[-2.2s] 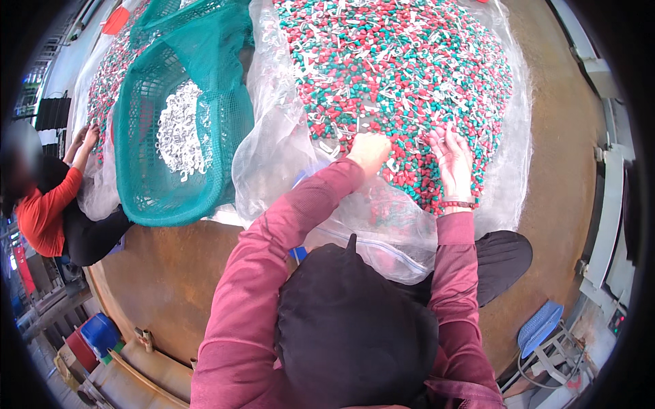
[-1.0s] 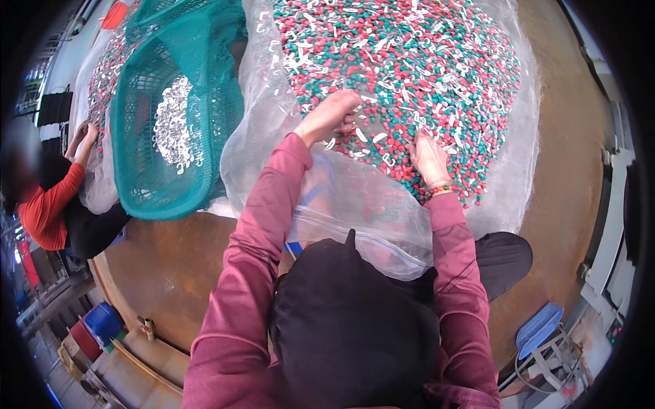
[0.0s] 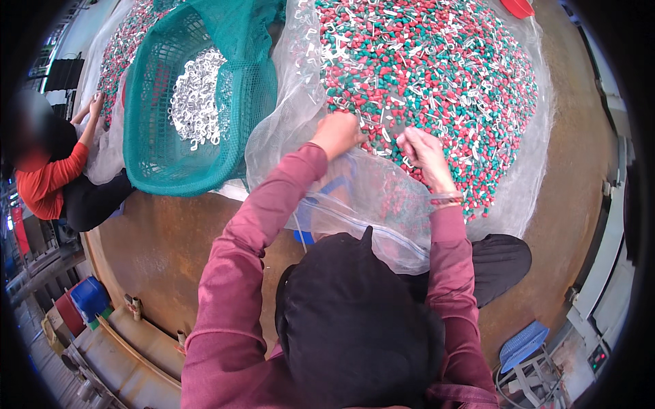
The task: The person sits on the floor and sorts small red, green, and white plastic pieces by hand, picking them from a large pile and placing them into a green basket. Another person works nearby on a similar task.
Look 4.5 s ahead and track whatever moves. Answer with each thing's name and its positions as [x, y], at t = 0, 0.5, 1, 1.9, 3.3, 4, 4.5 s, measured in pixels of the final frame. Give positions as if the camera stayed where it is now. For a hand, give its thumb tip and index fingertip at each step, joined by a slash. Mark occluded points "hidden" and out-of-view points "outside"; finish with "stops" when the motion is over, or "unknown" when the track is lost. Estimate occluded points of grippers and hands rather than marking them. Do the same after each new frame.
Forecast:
handful of white plastic clips: [347, 131] [354, 113] [375, 127] [361, 104] [351, 124] [379, 103] [374, 105]
handful of white plastic clips: [413, 147] [396, 161] [413, 170] [417, 142] [410, 138] [438, 139] [412, 116]
left hand: [360, 137]/[352, 135] [361, 102]/[365, 109] [378, 131]/[378, 130] [375, 105]/[376, 101] [359, 125]/[354, 124] [391, 107]/[387, 103] [376, 107]/[372, 106]
right hand: [407, 133]/[399, 142] [386, 156]/[388, 154] [405, 167]/[404, 158] [407, 139]/[409, 135] [400, 133]/[405, 128] [436, 121]/[432, 122] [402, 107]/[406, 103]

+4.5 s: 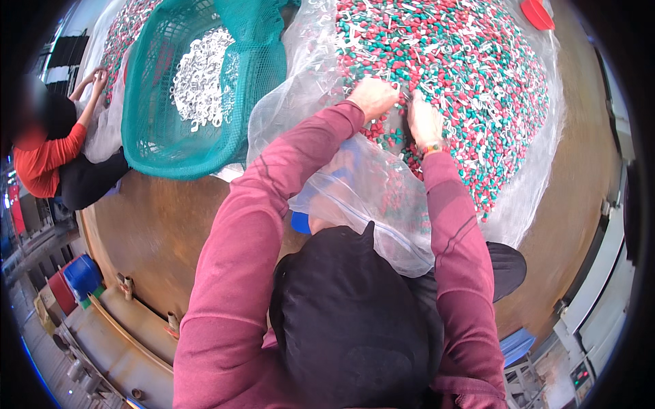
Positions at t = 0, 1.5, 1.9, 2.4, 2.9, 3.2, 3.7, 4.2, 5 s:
handful of white plastic clips: [383, 98] [430, 83] [393, 90] [365, 63] [351, 96] [361, 79] [345, 77] [348, 79] [346, 108]
handful of white plastic clips: [421, 113] [491, 194] [473, 133] [432, 130] [458, 155] [417, 127] [392, 126] [398, 134] [397, 136]
left hand: [385, 100]/[381, 100] [452, 80]/[454, 82] [407, 102]/[410, 92] [374, 47]/[376, 56] [359, 106]/[359, 96] [380, 89]/[377, 83] [353, 56]/[361, 67] [363, 71]/[366, 76] [360, 113]/[353, 106]
right hand: [411, 103]/[416, 99] [507, 176]/[495, 185] [459, 120]/[458, 121] [427, 124]/[426, 120] [464, 141]/[460, 151] [410, 114]/[401, 120] [380, 119]/[387, 113] [389, 129]/[391, 125] [393, 129]/[393, 129]

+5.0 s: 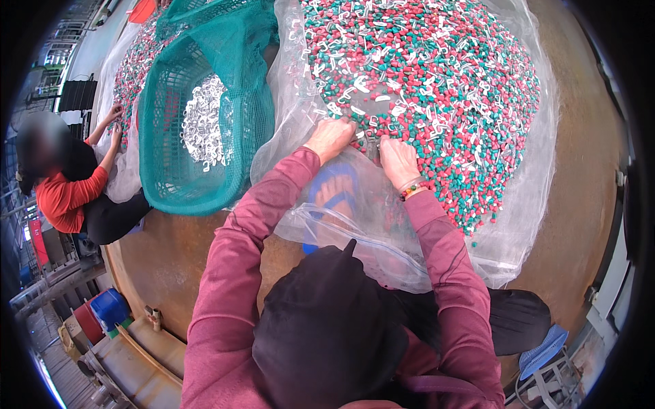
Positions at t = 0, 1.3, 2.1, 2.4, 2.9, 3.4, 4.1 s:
handful of white plastic clips: [341, 134] [352, 113] [315, 125] [318, 131] [302, 126] [326, 136] [346, 131]
handful of white plastic clips: [393, 152] [426, 97] [430, 139] [441, 150] [356, 148] [367, 159] [406, 127]
left hand: [354, 136]/[347, 131] [357, 116]/[357, 113] [335, 109]/[334, 118] [327, 122]/[322, 120] [303, 110]/[307, 118] [340, 137]/[328, 131] [343, 108]/[353, 115]
right hand: [388, 147]/[388, 146] [413, 89]/[413, 93] [426, 124]/[424, 125] [436, 130]/[433, 141] [346, 145]/[347, 136] [362, 154]/[357, 146] [405, 111]/[401, 116]

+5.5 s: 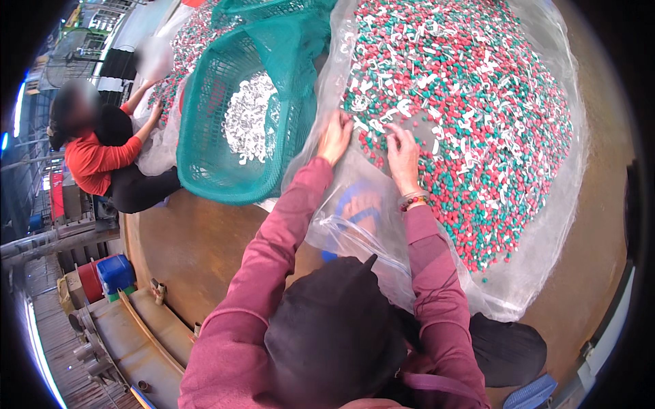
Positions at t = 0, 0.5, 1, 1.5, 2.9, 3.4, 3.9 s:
bunch of white plastic hooks: hidden [362, 127] [320, 142] [338, 126] [378, 110] [379, 112] hidden
bunch of white plastic hooks: hidden hidden [422, 134] [385, 128] [433, 155] [445, 156] [477, 173]
left hand: [356, 122]/[350, 120] [368, 129]/[367, 123] [322, 130]/[316, 127] [341, 117]/[343, 112] [393, 111]/[387, 110] [383, 93]/[389, 96] [407, 80]/[408, 72]
right hand: [390, 136]/[392, 122] [416, 140]/[411, 129] [420, 132]/[422, 127] [375, 130]/[376, 127] [424, 156]/[428, 144] [441, 145]/[440, 139] [486, 156]/[480, 155]

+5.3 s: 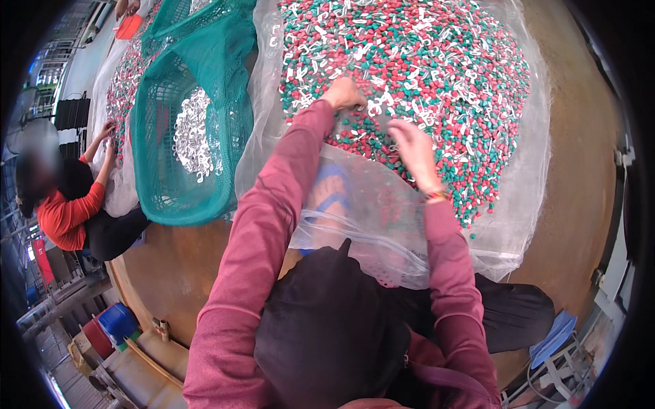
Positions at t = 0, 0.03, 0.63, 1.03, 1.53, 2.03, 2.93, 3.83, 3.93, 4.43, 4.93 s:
bunch of white plastic hooks: [350, 96] [349, 96] [360, 126] [341, 105] [369, 131] [330, 98] [361, 102] [346, 90] [349, 91] [369, 97] [366, 105]
bunch of white plastic hooks: [405, 137] [399, 137] [384, 190] [373, 210] [385, 197] [376, 137] [428, 135] [417, 142] [422, 142] [468, 165] [422, 138]
left hand: [362, 97]/[356, 98] [362, 97]/[357, 100] [379, 129]/[373, 131] [361, 112]/[361, 104] [375, 133]/[376, 129] [328, 79]/[336, 84] [365, 107]/[364, 106] [363, 82]/[365, 82] [361, 75]/[361, 79] [385, 103]/[377, 102] [383, 108]/[381, 109]
right hand: [395, 131]/[396, 120] [385, 132]/[385, 120] [375, 187]/[366, 173] [366, 209]/[357, 195] [380, 190]/[372, 179] [366, 130]/[378, 107] [417, 125]/[417, 125] [403, 134]/[406, 136] [413, 134]/[414, 137] [475, 143]/[466, 153] [416, 135]/[417, 127]

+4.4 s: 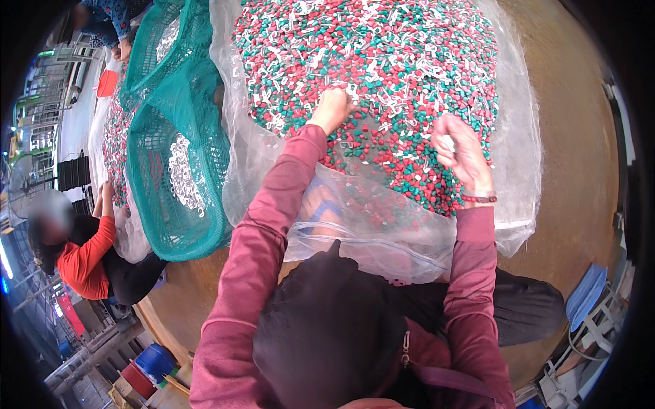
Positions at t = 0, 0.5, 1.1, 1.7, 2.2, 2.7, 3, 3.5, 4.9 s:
bunch of white plastic hooks: [338, 103] [335, 112] [386, 138] [369, 133] [328, 129] [415, 153] [391, 155] [377, 108] [353, 114]
bunch of white plastic hooks: [446, 144] [400, 129] [472, 151] [422, 164] [414, 154] [491, 168] [457, 147] [442, 149] [477, 176]
left hand: [355, 105]/[348, 106] [352, 110]/[351, 112] [405, 144]/[407, 145] [372, 133]/[379, 124] [329, 114]/[335, 118] [430, 159]/[433, 153] [399, 154]/[403, 146] [384, 87]/[395, 103] [372, 114]/[369, 106]
right hand: [447, 120]/[441, 133] [393, 128]/[392, 120] [482, 132]/[477, 147] [409, 160]/[414, 159] [398, 156]/[408, 154] [492, 145]/[485, 148] [448, 140]/[447, 131] [442, 136]/[437, 152] [481, 161]/[477, 167]

